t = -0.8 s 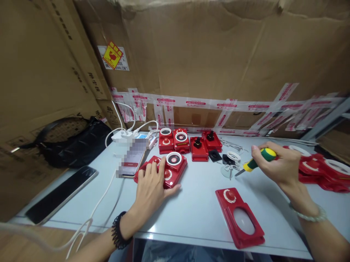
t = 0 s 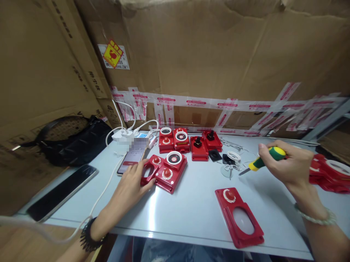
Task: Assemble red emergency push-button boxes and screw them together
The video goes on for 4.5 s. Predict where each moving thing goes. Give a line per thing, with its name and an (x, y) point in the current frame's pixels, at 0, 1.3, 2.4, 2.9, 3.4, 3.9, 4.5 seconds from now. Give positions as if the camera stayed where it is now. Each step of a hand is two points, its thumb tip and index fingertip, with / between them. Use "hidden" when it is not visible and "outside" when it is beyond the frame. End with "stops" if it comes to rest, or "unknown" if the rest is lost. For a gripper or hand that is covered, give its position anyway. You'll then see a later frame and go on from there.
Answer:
green and yellow screwdriver: (261, 162) (240, 164) (266, 180) stops
assembled red push-button box: (171, 170) (164, 163) (158, 158) stops
red cover with button and round opening: (150, 169) (186, 174) (178, 179) (171, 179) (162, 182) stops
red box base with electronic module: (199, 148) (199, 148) (198, 148) (195, 167) (193, 172) (190, 178) (191, 179)
left hand: (154, 177)/(150, 162) (184, 184)/(187, 169) (177, 189)/(186, 171) (174, 182)/(181, 164) (218, 147)/(220, 137) (189, 169)/(191, 157) (188, 200)/(191, 156)
right hand: (260, 145)/(266, 151) (235, 165)/(242, 165) (205, 161)/(201, 152) (199, 179)/(194, 181) unknown

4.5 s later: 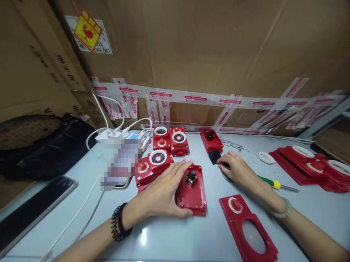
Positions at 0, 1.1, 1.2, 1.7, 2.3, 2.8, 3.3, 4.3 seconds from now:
black square plate: (215, 156) (215, 155) (218, 153) (197, 175) (194, 177) stops
left hand: (190, 216)/(193, 162) (193, 208)/(196, 167) (194, 207)/(196, 167) (192, 184)/(196, 164) (190, 181)/(195, 172) (191, 185)/(194, 167) (192, 188)/(195, 169) (188, 183)/(194, 167)
right hand: (221, 164)/(216, 165) (216, 158)/(214, 158) (219, 154)/(216, 155) (199, 167)/(200, 174) (197, 170)/(195, 169) (225, 160)/(224, 157) (232, 157)/(231, 155) (238, 182)/(227, 169)

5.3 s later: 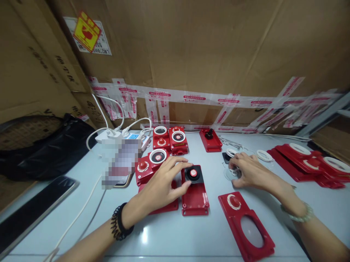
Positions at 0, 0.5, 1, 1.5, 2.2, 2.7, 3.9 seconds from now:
red cover with button and round opening: (163, 205) (163, 205) (163, 205) (163, 205) (163, 205) (163, 205) (163, 191)
clear glass disc: (232, 172) (230, 163) (225, 159) (193, 173) (193, 174) (193, 174) (196, 176)
left hand: (188, 181)/(194, 167) (187, 181)/(193, 167) (189, 183)/(193, 167) (190, 183)/(192, 164) (189, 181)/(192, 171) (189, 180)/(193, 171) (154, 205)/(173, 174)
right hand: (236, 180)/(232, 171) (231, 169)/(219, 153) (220, 163)/(217, 152) (196, 178)/(189, 170) (196, 179)/(191, 171) (196, 180)/(190, 172) (213, 182)/(208, 165)

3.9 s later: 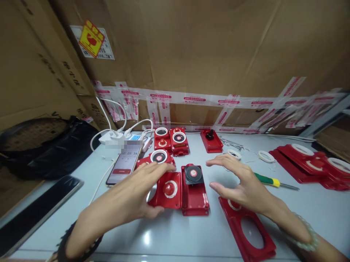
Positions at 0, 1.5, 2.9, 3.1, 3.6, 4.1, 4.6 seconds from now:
red cover with button and round opening: (163, 191) (153, 171) (192, 154) (188, 158) (191, 164) (191, 168) (190, 168)
white plastic ring: (235, 154) (236, 153) (214, 149) (207, 153) (196, 161) (198, 163) (197, 164)
left hand: (154, 204)/(173, 174) (154, 186)/(139, 157) (196, 167)/(187, 140) (190, 172)/(179, 145) (192, 180)/(184, 150) stops
right hand: (212, 182)/(207, 165) (230, 155)/(231, 154) (211, 163)/(215, 138) (204, 169)/(205, 144) (195, 177)/(193, 153) (191, 179)/(196, 158) (196, 174)/(197, 152)

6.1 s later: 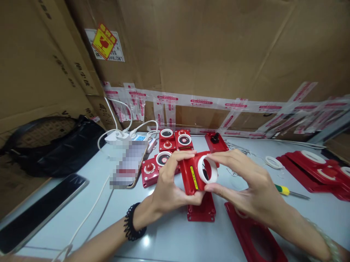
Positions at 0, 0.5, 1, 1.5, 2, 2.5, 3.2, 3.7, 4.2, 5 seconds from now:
red cover with button and round opening: (199, 172) (197, 172) (199, 173) (199, 175) (197, 173) (205, 168) (195, 168) (193, 167) (197, 165) (195, 170)
white plastic ring: (208, 169) (208, 170) (209, 171) (209, 171) (207, 171) (218, 180) (203, 164) (204, 165) (207, 166) (204, 169)
left hand: (200, 187)/(196, 156) (200, 187)/(196, 157) (201, 187)/(200, 160) (200, 186)/(202, 162) (201, 185)/(201, 161) (208, 190)/(214, 189) (197, 176)/(198, 160) (196, 177)/(196, 156) (200, 181)/(204, 173) (202, 182)/(202, 164)
right hand: (208, 186)/(210, 160) (209, 185)/(206, 155) (213, 186)/(216, 165) (204, 182)/(213, 168) (206, 182)/(207, 159) (216, 164)/(217, 186) (201, 175)/(202, 157) (203, 176)/(203, 153) (204, 174)/(202, 166) (203, 182)/(203, 158)

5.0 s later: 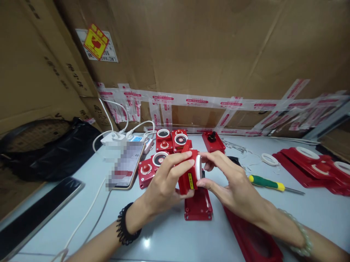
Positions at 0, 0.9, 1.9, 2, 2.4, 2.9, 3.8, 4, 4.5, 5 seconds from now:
red cover with button and round opening: (190, 169) (188, 164) (189, 160) (185, 165) (188, 173) (197, 192) (242, 188) (250, 165) (244, 171) (236, 174)
white plastic ring: (199, 168) (198, 166) (200, 167) (196, 166) (187, 160) (197, 172) (242, 166) (250, 145) (242, 150) (234, 154)
left hand: (197, 181)/(196, 163) (195, 176)/(195, 166) (194, 178)/(193, 176) (195, 179)/(185, 159) (177, 174)/(182, 144) (185, 174)/(194, 156) (193, 175)/(196, 155) (198, 191)/(202, 162) (199, 190)/(202, 168) (201, 190)/(202, 168)
right hand: (198, 181)/(198, 157) (200, 175)/(198, 154) (198, 181)/(200, 160) (204, 179)/(206, 151) (215, 222)/(198, 154) (203, 222)/(198, 166) (245, 189)/(236, 154) (254, 155)/(244, 141) (246, 162)/(238, 146) (237, 165)/(233, 149)

